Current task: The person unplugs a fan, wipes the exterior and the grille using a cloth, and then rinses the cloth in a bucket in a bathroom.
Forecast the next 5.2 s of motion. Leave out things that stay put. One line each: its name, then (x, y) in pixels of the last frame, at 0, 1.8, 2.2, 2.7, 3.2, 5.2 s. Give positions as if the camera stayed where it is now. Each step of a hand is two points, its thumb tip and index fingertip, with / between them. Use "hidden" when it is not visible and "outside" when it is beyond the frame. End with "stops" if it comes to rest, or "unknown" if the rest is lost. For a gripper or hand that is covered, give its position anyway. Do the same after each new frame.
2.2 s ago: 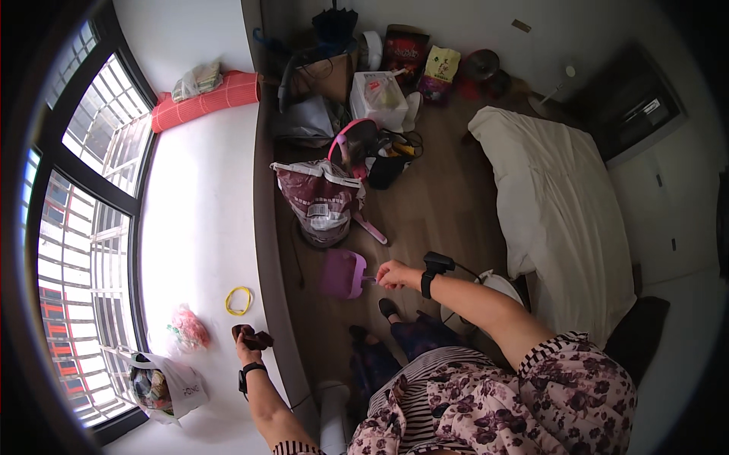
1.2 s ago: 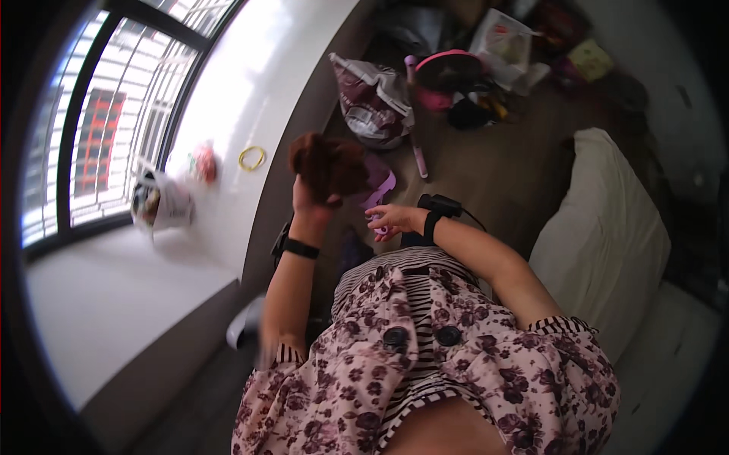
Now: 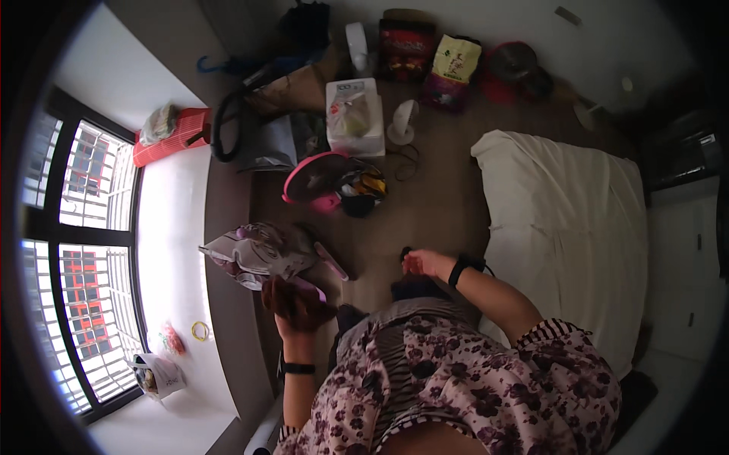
brown cloth: (296, 304) (383, 198) (431, 130) (486, 50) (431, 32) (453, 20)
left hand: (320, 298)/(295, 282) (374, 163)/(389, 166) (425, 104)/(440, 111) (483, 42)/(491, 45) (425, 23)/(435, 24) (447, 11)/(454, 13)
right hand: (409, 251)/(406, 258) (482, 222)/(475, 224) (502, 211)/(496, 211) (529, 139)/(525, 136) (502, 106)/(498, 103) (533, 136)/(530, 132)

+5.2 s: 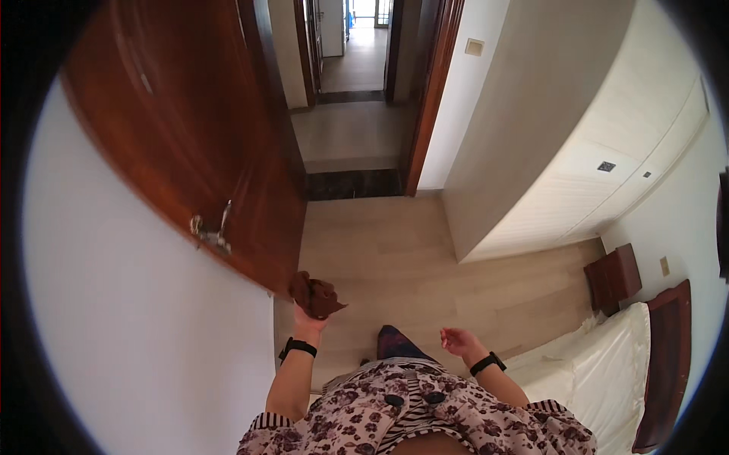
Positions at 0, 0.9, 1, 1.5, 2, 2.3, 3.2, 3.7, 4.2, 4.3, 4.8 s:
brown cloth: (314, 296) (328, 275) (331, 274) (341, 274) (388, 293) (445, 269) (487, 199) (518, 201) (490, 187) (490, 191) (526, 192)
left hand: (302, 280)/(310, 282) (317, 258)/(330, 258) (318, 255)/(329, 254) (334, 260)/(343, 263) (380, 276)/(392, 275) (440, 249)/(450, 258) (500, 209)/(492, 209) (528, 196)/(521, 204) (492, 173)/(494, 183) (489, 176)/(497, 183) (526, 180)/(533, 185)
right hand: (447, 326)/(443, 327) (419, 288)/(415, 290) (424, 294)/(420, 297) (445, 297)/(442, 298) (460, 257)/(458, 260) (492, 277)/(487, 278) (514, 289)/(512, 285) (516, 315)/(510, 314) (540, 263)/(538, 260) (544, 265)/(542, 263) (535, 311)/(536, 307)

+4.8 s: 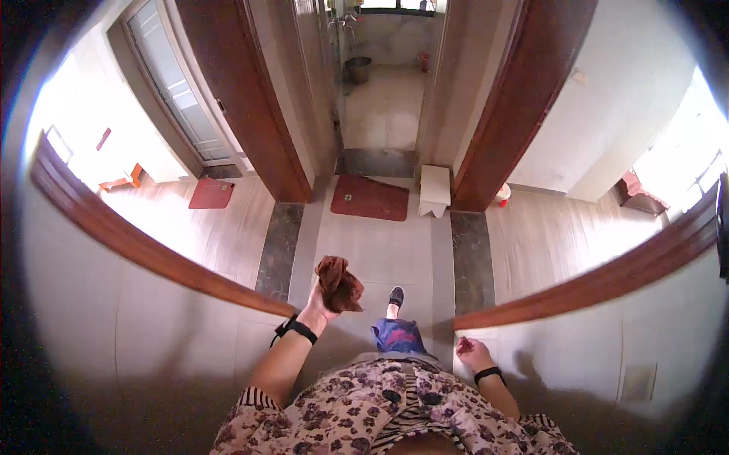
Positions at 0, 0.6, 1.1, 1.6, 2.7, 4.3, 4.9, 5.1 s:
brown cloth: (338, 284) (312, 271) (352, 253) (361, 284) (284, 265) (258, 247) (256, 233) (267, 222)
chrome faucet lever: (350, 19) (350, 19) (350, 19) (350, 19) (350, 19) (249, 149) hidden hidden
left hand: (330, 267)/(340, 265) (299, 251)/(316, 246) (341, 231)/(357, 234) (348, 263)/(359, 262) (279, 253)/(291, 251) (248, 240)/(256, 246) (257, 236)/(259, 239) (266, 221)/(265, 217)
right hand: (467, 335)/(465, 333) (413, 249)/(408, 249) (427, 271)/(422, 271) (418, 251)/(412, 252) (399, 216)/(392, 218) (281, 146)/(283, 153) (313, 218)/(309, 218) (320, 202)/(315, 201)

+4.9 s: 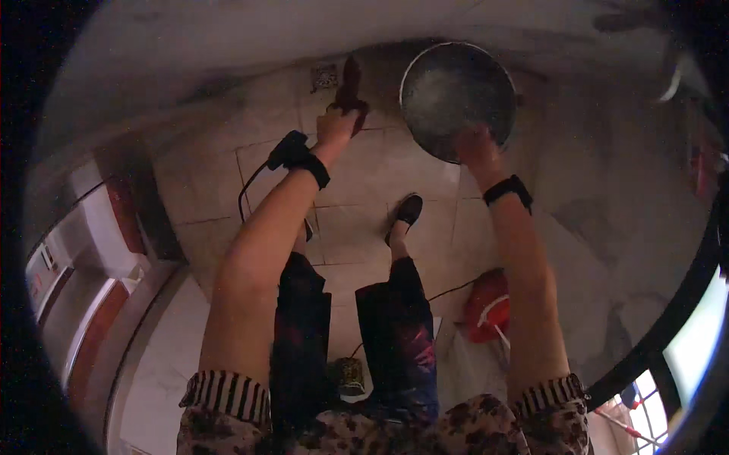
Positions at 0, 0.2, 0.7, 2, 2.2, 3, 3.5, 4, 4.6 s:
brown cloth: (350, 96) (376, 76) (389, 66) (339, 74) (324, 78) (324, 72) (316, 77) (302, 70) (310, 65)
left hand: (352, 106)/(347, 107) (375, 75)/(375, 63) (393, 62)/(397, 56) (341, 71)/(341, 82) (314, 66)/(312, 77) (323, 66)/(328, 67) (315, 55)/(316, 61) (293, 52)/(289, 55) (320, 62)/(315, 60)
right hand: (463, 132)/(458, 126) (474, 104)/(468, 96) (426, 56)/(411, 55) (346, 76)/(341, 74) (313, 75)/(311, 72) (333, 64)/(321, 71) (320, 61)/(311, 66) (308, 54)/(297, 57) (313, 57)/(307, 58)

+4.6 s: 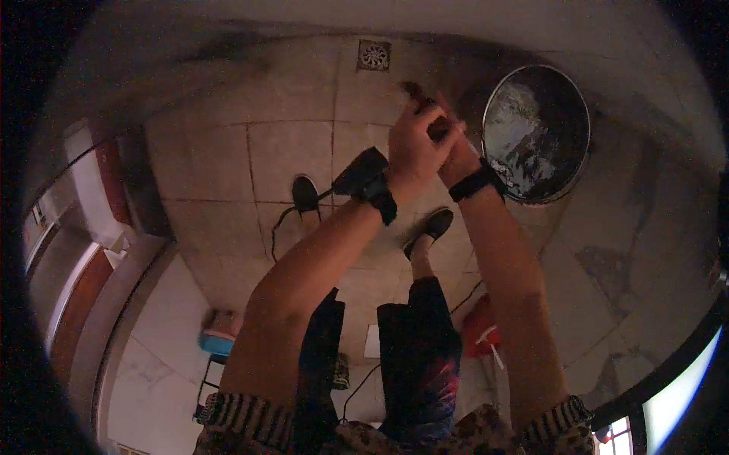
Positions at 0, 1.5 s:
brown cloth: (431, 116) (448, 101)
left hand: (455, 120)/(443, 108) (458, 93)/(440, 89)
right hand: (445, 106)/(425, 97) (570, 144)/(562, 135)

